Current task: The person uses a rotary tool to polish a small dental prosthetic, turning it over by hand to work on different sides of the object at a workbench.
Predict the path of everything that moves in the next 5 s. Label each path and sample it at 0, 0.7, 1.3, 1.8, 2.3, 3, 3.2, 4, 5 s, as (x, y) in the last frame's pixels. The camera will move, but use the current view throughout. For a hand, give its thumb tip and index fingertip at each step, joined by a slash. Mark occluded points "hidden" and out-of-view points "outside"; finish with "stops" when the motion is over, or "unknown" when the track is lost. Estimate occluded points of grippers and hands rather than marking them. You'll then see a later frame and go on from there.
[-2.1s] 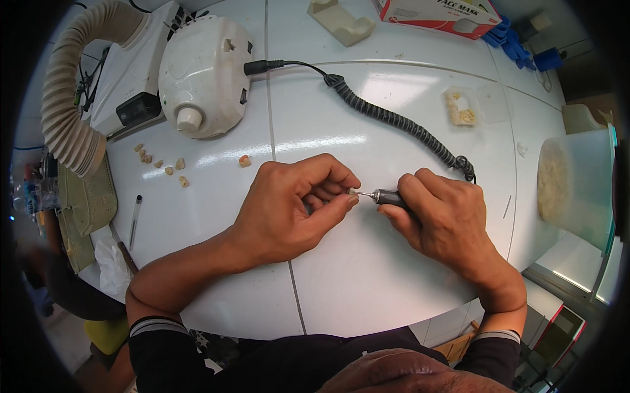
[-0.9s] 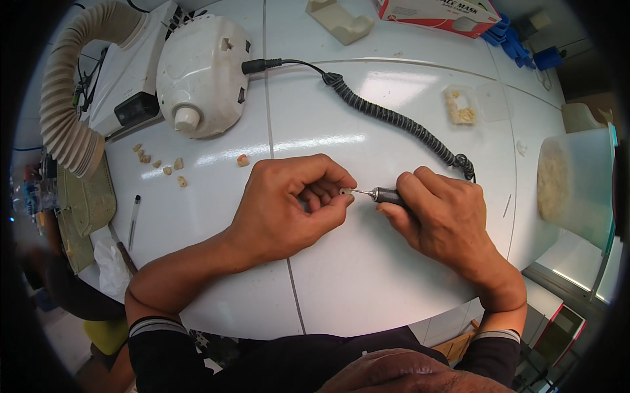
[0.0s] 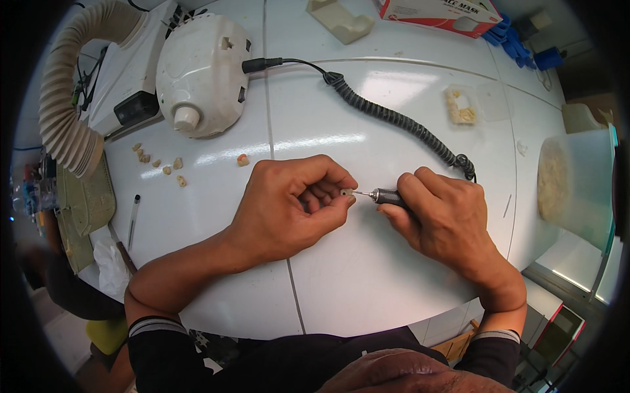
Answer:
black and silver rotary handpiece: (391, 197) (391, 195) (390, 196) (389, 197) (390, 195) (391, 196) (391, 195) (403, 170) (408, 167)
small ivory dental prosthetic: (346, 193) (346, 191) (345, 192) (345, 192) (346, 192) (348, 193) (348, 190) (349, 162) (351, 157)
left hand: (346, 205)/(345, 189) (345, 204)/(346, 189) (346, 203)/(345, 190) (345, 204)/(346, 189) (344, 204)/(345, 190) (343, 203)/(347, 189) (344, 200)/(346, 187) (348, 174)/(348, 158) (353, 167)/(351, 155)
right hand: (382, 208)/(413, 199) (380, 208)/(414, 201) (382, 207)/(413, 199) (381, 207)/(413, 198) (381, 207)/(413, 198) (382, 208)/(414, 200) (382, 208)/(415, 200) (391, 180)/(417, 174) (394, 177)/(421, 173)

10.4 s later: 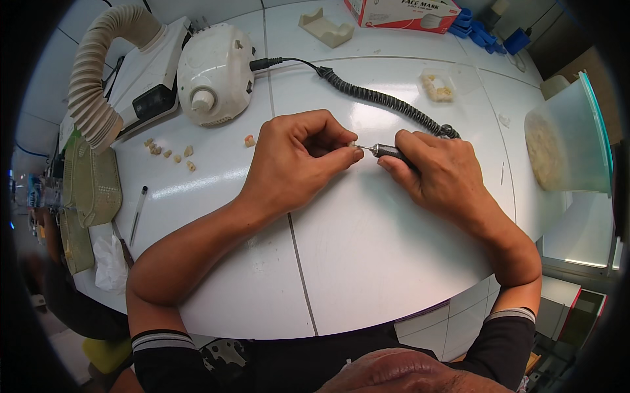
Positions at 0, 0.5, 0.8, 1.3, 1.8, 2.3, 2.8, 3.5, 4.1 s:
small ivory dental prosthetic: (352, 145) (351, 145) (351, 144) (352, 144) (351, 145) (350, 144) (350, 145) (351, 156) (352, 159)
left hand: (358, 154)/(350, 149) (357, 154)/(346, 150) (355, 153)/(347, 149) (355, 154)/(351, 144) (354, 155)/(351, 144) (354, 155)/(349, 145) (351, 153)/(346, 145) (350, 163)/(347, 154) (349, 166)/(349, 158)
right hand: (382, 161)/(411, 158) (380, 162)/(410, 158) (381, 162)/(409, 159) (381, 162)/(410, 158) (381, 162)/(410, 158) (379, 162)/(409, 159) (380, 161)/(409, 158) (386, 170)/(415, 162) (383, 174)/(414, 166)

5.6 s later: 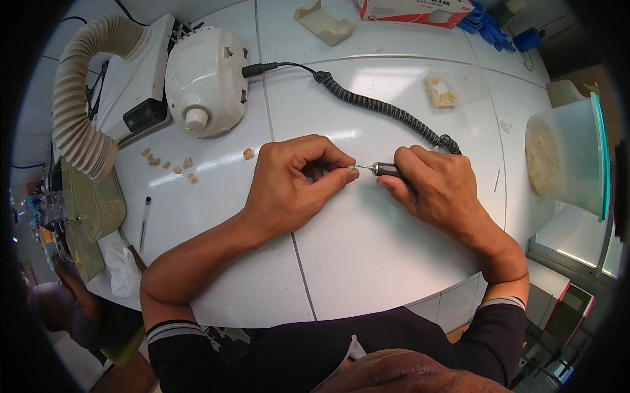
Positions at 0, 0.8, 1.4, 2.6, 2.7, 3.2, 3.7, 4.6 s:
black and silver rotary handpiece: hidden (390, 169) hidden (397, 127) (399, 125) (391, 124) (390, 148) (384, 151)
small ivory dental prosthetic: (351, 167) (350, 166) (351, 166) (340, 147) (342, 143) (332, 140) (330, 148) (324, 145)
left hand: (349, 175)/(346, 168) (349, 174)/(346, 167) (349, 174)/(346, 167) (343, 155)/(344, 138) (341, 153)/(343, 135) (335, 151)/(340, 134) (333, 157)/(334, 141) (325, 155)/(328, 134)

